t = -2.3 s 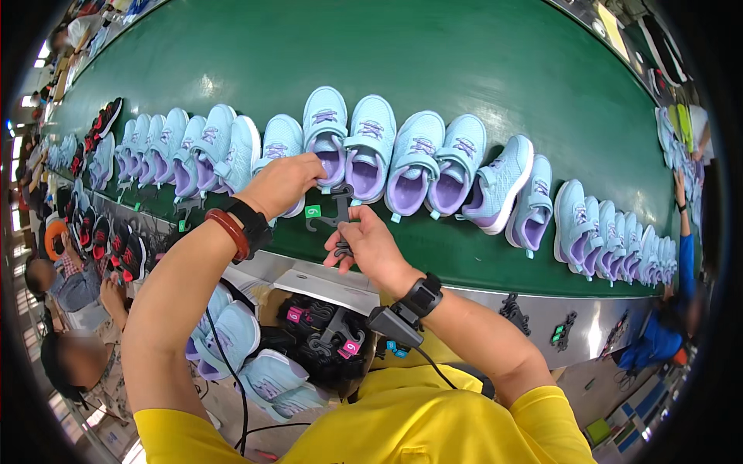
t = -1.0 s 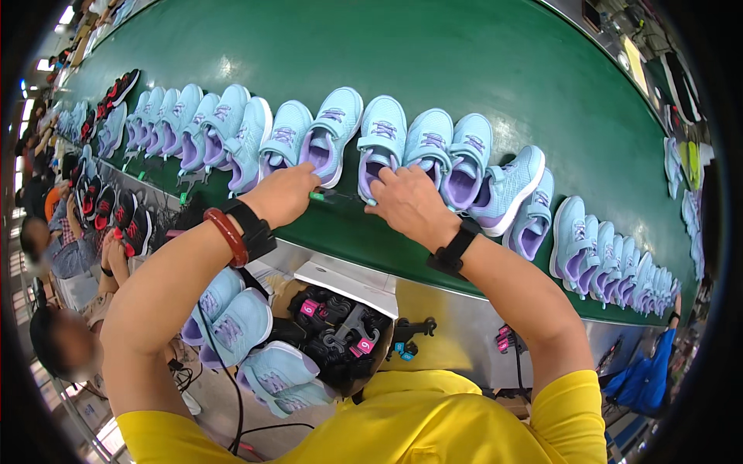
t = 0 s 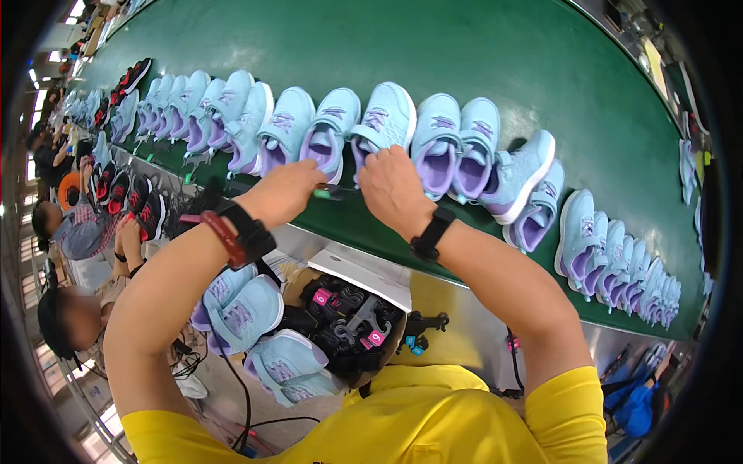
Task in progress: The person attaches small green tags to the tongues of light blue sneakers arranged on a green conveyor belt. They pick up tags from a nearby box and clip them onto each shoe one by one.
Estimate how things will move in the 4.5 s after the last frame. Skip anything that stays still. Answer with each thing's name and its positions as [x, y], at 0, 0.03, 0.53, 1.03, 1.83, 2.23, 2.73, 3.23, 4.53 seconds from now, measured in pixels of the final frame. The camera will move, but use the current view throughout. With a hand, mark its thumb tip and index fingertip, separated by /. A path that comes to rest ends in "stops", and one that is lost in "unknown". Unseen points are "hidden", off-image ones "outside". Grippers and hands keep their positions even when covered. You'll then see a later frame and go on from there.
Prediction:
light blue sneaker: [330, 133] [329, 135] [312, 106] stops
light blue sneaker: [383, 128] [383, 127] [339, 116] stops
light blue sneaker: [437, 145] [437, 145] [437, 145] [423, 137] [402, 126] [407, 140] [403, 142] [403, 146] hidden
light blue sneaker: [476, 148] [476, 148] [476, 148] [476, 148] [476, 148] [476, 148] [476, 148] [457, 127] [430, 136]
light blue sneaker: [519, 176] [519, 176] [519, 176] [514, 156] [521, 173] stops
light blue sneaker: [536, 209] [536, 209] [536, 209] [533, 193] [555, 193] stops
black hanger with green tag: hidden hidden hidden hidden [570, 342] [576, 334] [405, 248] [386, 223] hidden
left hand: [294, 194]/[310, 185] [291, 196]/[312, 185] [383, 192]/[413, 178] [460, 192]/[471, 159] [353, 183]/[375, 161] [370, 191]/[383, 182] [381, 196]/[389, 187] [372, 217]/[399, 201] [338, 188]/[372, 172]
right hand: [364, 185]/[368, 186] [363, 181]/[366, 182] [585, 302]/[590, 302] [491, 230]/[493, 222] [564, 350]/[575, 342] [579, 316]/[576, 318] [399, 229]/[393, 232] [437, 198]/[435, 189] [583, 290]/[589, 286]

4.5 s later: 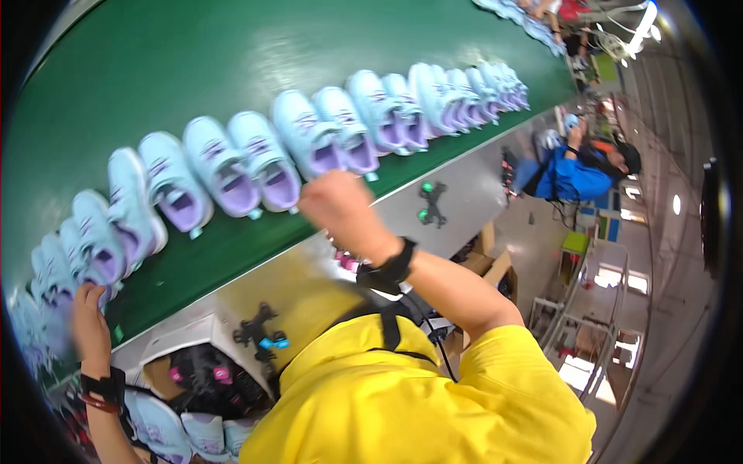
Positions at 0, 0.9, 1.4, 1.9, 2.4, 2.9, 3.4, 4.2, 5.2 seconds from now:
light blue sneaker: [136, 203] [139, 221] [138, 220] [138, 224] [131, 220] [133, 233] [113, 210] [108, 224] [108, 224]
light blue sneaker: [176, 182] [176, 182] [176, 182] [176, 182] [165, 181] [156, 188] [147, 202] stops
light blue sneaker: [221, 166] [221, 166] [221, 166] [221, 166] [221, 166] [221, 166] [221, 166] [198, 188] [199, 186]
light blue sneaker: [264, 160] [264, 160] [264, 160] [264, 160] [264, 160] [264, 160] [264, 160] [264, 160] [245, 169]
black hanger with green tag: [433, 203] [279, 251] [186, 285] [183, 301] [176, 265] [173, 268] [164, 275] [150, 287] [150, 287]
black hanger with green tag: hidden [451, 209] [451, 209] [451, 209] [451, 209] [451, 209] [451, 209] [439, 195] [253, 254]
left hand: [98, 305]/[102, 278] [157, 270]/[157, 251] [171, 268]/[168, 250] [162, 270]/[168, 249] [162, 286]/[170, 260] [164, 288]/[171, 264] [156, 277]/[164, 250] [223, 245]/[224, 226] [231, 262]/[246, 229]
right hand: [314, 207]/[318, 198] [287, 240]/[283, 236] [192, 273]/[196, 277] [188, 292]/[196, 298] [205, 224]/[200, 222] [196, 232]/[200, 231] [369, 170]/[373, 161] [437, 198]/[435, 191] [286, 223]/[272, 216]

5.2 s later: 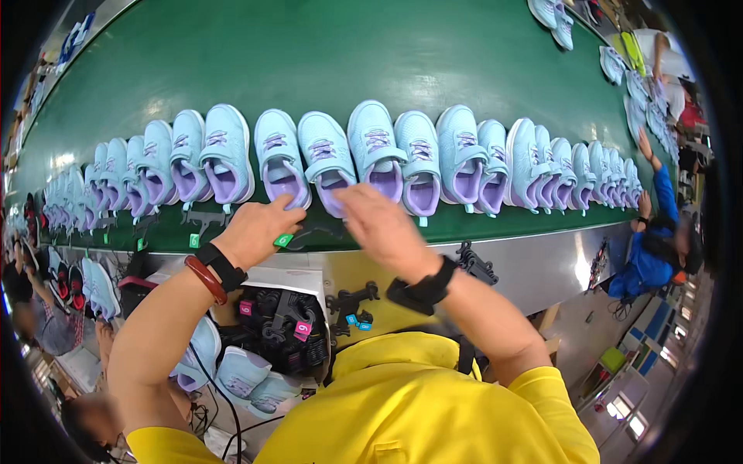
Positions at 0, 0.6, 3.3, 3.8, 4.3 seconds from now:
light blue sneaker: [281, 159] [267, 173] hidden hidden hidden
bundle of black hangers with green tags: hidden hidden [502, 280] [504, 271] [523, 307]
left hand: [284, 233]/[310, 211] [270, 238]/[288, 222] unknown
right hand: [344, 222]/[335, 211] [332, 221]/[332, 220] [505, 283]/[506, 287] [504, 264]/[506, 275] [527, 309]/[523, 308]

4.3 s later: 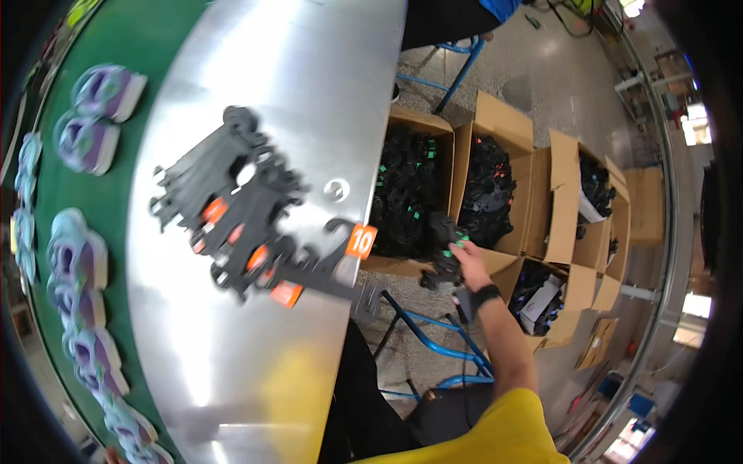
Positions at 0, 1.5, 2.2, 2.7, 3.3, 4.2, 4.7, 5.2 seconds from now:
bundle of black hangers with green tags: [446, 249] outside outside outside outside [217, 391] [175, 432] [175, 432]
left hand: [118, 454]/[108, 444] outside outside outside outside outside outside outside
right hand: [452, 244]/[451, 244] outside outside outside outside/[307, 455] [212, 388]/[214, 369] outside outside

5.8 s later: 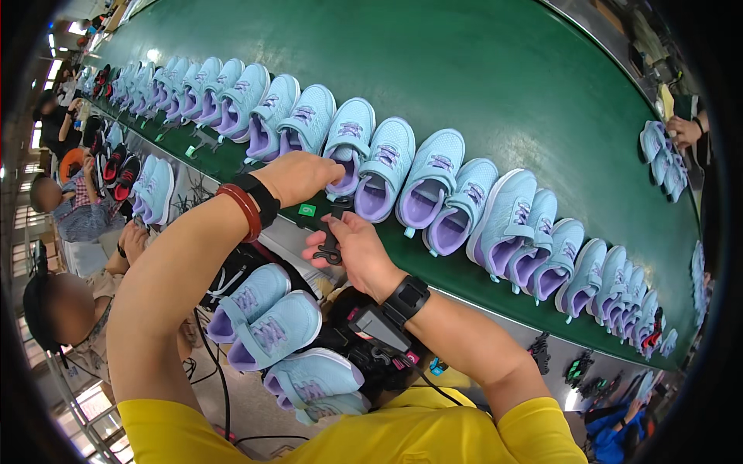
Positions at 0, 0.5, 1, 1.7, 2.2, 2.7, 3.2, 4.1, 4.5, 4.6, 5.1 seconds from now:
light blue sneaker: [347, 145] [341, 147] [337, 147] [328, 148] [324, 151] [320, 154] [305, 137] [284, 112] stops
light blue sneaker: [384, 168] [382, 164] [381, 160] [380, 157] [377, 159] [372, 162] [356, 143] [325, 106] stops
light blue sneaker: [431, 179] [431, 179] [431, 179] [431, 179] [431, 179] [431, 179] [417, 159] [388, 121] [384, 126] [376, 127] [374, 123]
black hanger with green tag: [329, 227] [332, 208] [333, 207] [324, 199] [319, 198] [316, 201] [273, 200] hidden hidden hidden hidden
black hanger with green tag: hidden hidden hidden hidden hidden hidden hidden hidden [616, 359] [609, 333] [355, 206]
left hand: [327, 185]/[332, 180] [306, 201]/[334, 192] [300, 196]/[320, 197] [285, 196]/[304, 193] [283, 196]/[300, 192] [281, 198]/[299, 195] [258, 181]/[279, 168] [355, 193]/[366, 186] [328, 176]/[352, 162] [336, 167]/[349, 162] [340, 165]/[346, 153]
right hand: [328, 218]/[318, 224] [369, 184]/[363, 190] [362, 224]/[369, 212] [357, 216]/[364, 207] [352, 210]/[362, 207] [349, 212]/[357, 212] [380, 217]/[385, 212] [602, 362]/[603, 362] [621, 349]/[615, 351] [618, 323]/[611, 326] [356, 197]/[349, 200]

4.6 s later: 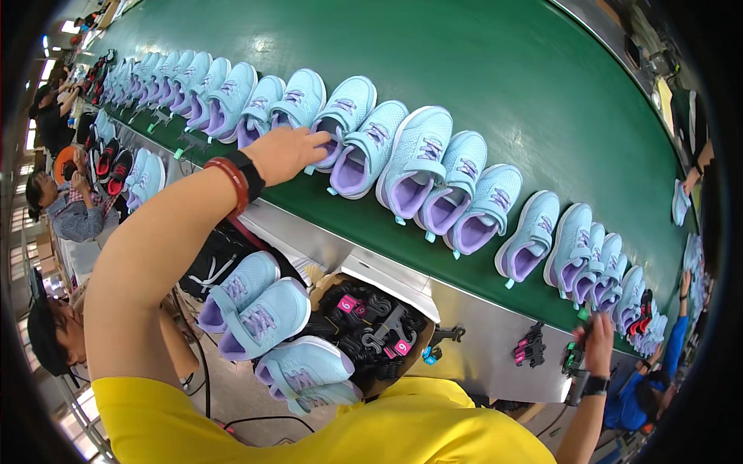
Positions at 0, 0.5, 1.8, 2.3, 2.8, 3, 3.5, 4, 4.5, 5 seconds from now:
light blue sneaker: [341, 121] [337, 117] [321, 123] [316, 125] [337, 105] [331, 98] [317, 81] hidden hidden hidden
light blue sneaker: [368, 148] [368, 148] [378, 128] [374, 127] [380, 114] [373, 106] [352, 87] hidden hidden hidden
black hanger with green tag: [584, 328] [316, 195] [325, 175] [328, 176] [307, 162] [275, 178] hidden hidden hidden hidden
black hanger with green tag: hidden [588, 326] [588, 326] [588, 326] [588, 326] [588, 326] [570, 323] [505, 251] [485, 234] [487, 262]
left hand: [304, 159]/[316, 154] [306, 157]/[312, 146] [284, 173]/[292, 171] [288, 176]/[289, 173] [284, 159]/[303, 155] [250, 159]/[277, 153] [315, 151]/[331, 146] [341, 141]/[353, 136] [331, 138]/[348, 131] [335, 130]/[348, 122]
right hand: [594, 318]/[587, 321] [316, 186]/[313, 189] [359, 190]/[374, 177] [353, 187]/[368, 177] [349, 155]/[352, 155] [387, 185]/[397, 183] [572, 324]/[577, 330] [546, 277]/[550, 283] [489, 244]/[486, 236] [483, 261]/[485, 254]

